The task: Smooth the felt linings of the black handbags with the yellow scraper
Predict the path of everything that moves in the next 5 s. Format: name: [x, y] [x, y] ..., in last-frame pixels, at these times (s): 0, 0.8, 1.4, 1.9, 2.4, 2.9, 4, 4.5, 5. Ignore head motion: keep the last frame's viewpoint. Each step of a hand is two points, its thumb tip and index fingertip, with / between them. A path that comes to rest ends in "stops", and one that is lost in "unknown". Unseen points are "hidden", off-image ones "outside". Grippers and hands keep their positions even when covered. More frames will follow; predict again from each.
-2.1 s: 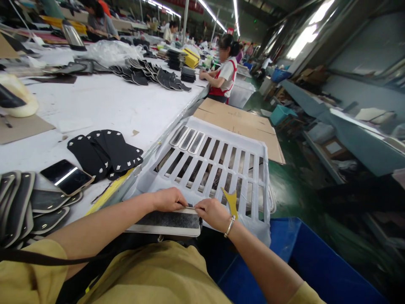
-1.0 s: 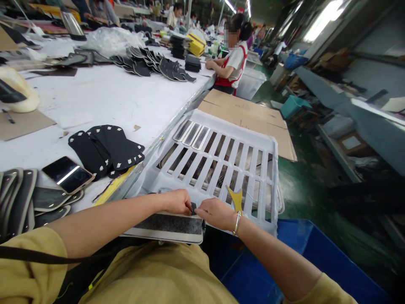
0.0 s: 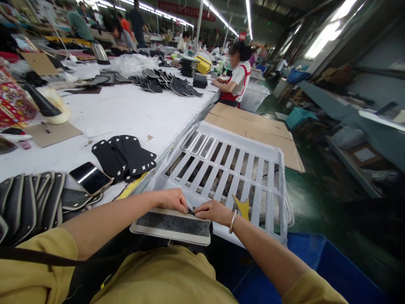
left hand: [186, 213]/[188, 215] [174, 210]/[178, 211] [163, 212]/[171, 215] [161, 208]/[170, 206] [160, 207]/[169, 209] [159, 211]/[168, 211] [149, 206]/[158, 203] [148, 207]/[156, 207] [147, 208]/[157, 209]
right hand: [196, 215]/[193, 212] [189, 213]/[187, 212] [178, 210]/[175, 210] [176, 207]/[172, 208] [177, 213]/[175, 210] [176, 213]/[174, 211] [167, 208]/[166, 211] unknown

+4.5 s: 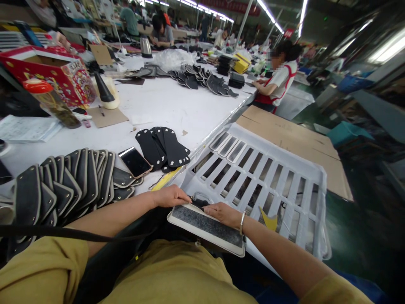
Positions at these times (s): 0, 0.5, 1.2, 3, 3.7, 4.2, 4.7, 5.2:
black handbag with grey felt lining: [205, 230] [205, 229] [203, 228] [206, 225] [210, 223] stops
left hand: [186, 204]/[192, 205] [185, 204]/[193, 207] [183, 204]/[189, 206] [185, 207]/[187, 202] [223, 246]/[223, 247] [226, 242]/[225, 247] [228, 242]/[224, 248] [225, 240]/[224, 243]

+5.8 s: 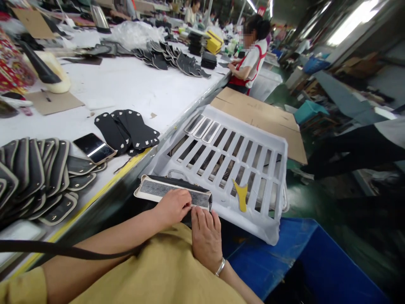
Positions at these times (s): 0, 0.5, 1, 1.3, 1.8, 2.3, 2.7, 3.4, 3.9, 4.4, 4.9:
black handbag with grey felt lining: [175, 194] [175, 197] [174, 196] [173, 195] [172, 193] [169, 192] [167, 190] [164, 190] [169, 195] [171, 196] [167, 193]
left hand: [187, 206]/[188, 207] [169, 203]/[168, 206] [167, 200]/[167, 203] [166, 199]/[166, 202] [152, 196]/[151, 197] [148, 192]/[149, 196] [139, 188]/[141, 186] [133, 184]/[132, 187] [133, 188]/[136, 174] [142, 189]/[140, 169] [193, 214]/[197, 190]
right hand: [197, 225]/[193, 210] [194, 225]/[191, 208] [188, 221]/[186, 205] [179, 213]/[176, 198] [171, 208]/[170, 194] [164, 206]/[164, 190] [151, 200]/[152, 183] [144, 197]/[141, 180] [159, 205]/[155, 188] [217, 200]/[226, 186] [242, 202]/[242, 201]

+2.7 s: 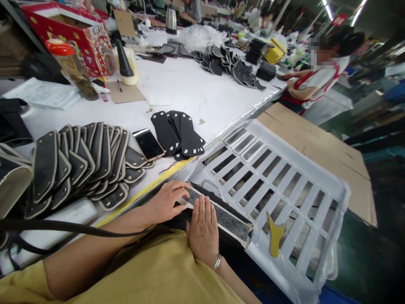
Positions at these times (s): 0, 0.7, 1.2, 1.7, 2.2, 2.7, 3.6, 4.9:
black handbag with grey felt lining: [212, 216] [209, 216] [212, 221] [213, 223] [209, 217] [213, 218] [209, 219] [220, 219]
yellow scraper: [275, 235] [275, 235] [275, 235] [275, 235] [279, 236] [275, 242] [265, 258] [247, 256]
left hand: [185, 204]/[188, 202] [179, 197]/[179, 201] [178, 201]/[183, 186] [186, 205]/[189, 182] [232, 252]/[241, 224] [232, 253]/[240, 224] [229, 263]/[256, 250] [271, 221]/[263, 248]
right hand: [191, 218]/[196, 201] [184, 212]/[186, 193] [197, 227]/[198, 207] [273, 255]/[286, 239] [283, 251]/[281, 248] unknown

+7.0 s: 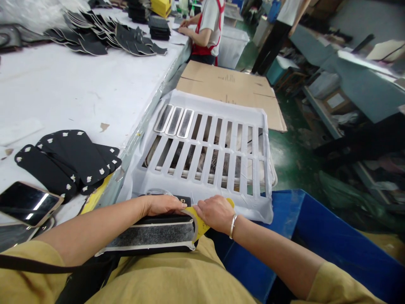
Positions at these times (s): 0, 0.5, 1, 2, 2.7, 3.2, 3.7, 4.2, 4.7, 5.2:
black handbag with grey felt lining: [151, 234] [152, 233] [151, 234] [158, 232] [160, 233] [158, 233] [151, 235] [144, 237] [148, 238] [147, 234]
yellow scraper: [201, 221] [201, 218] [200, 220] [202, 215] [203, 223] [223, 208] [210, 210] [211, 207] [226, 254] [207, 243]
left hand: [188, 207]/[185, 218] [186, 207]/[181, 219] [186, 208]/[182, 219] [185, 216]/[178, 225] [186, 219]/[193, 219] [190, 218]/[192, 218] unknown
right hand: [194, 207]/[203, 210] [191, 204]/[200, 207] [191, 206]/[200, 208] [189, 207]/[197, 204] [192, 212]/[201, 213] [222, 197]/[219, 212] [215, 197]/[198, 208] [212, 196]/[201, 205] [223, 258]/[224, 250] [210, 249]/[213, 245]

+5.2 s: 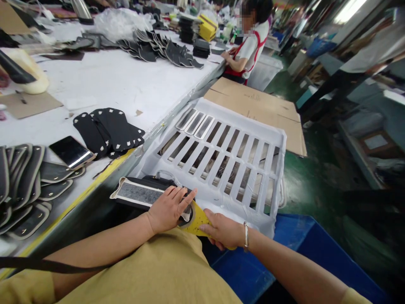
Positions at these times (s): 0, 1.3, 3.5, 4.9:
yellow scraper: [200, 223] [195, 225] hidden [218, 221]
left hand: [181, 213]/[196, 191] [182, 205]/[196, 194] [183, 223]/[190, 193] [176, 224]/[186, 195]
right hand: [201, 228]/[205, 226] [194, 228]/[192, 225] unknown

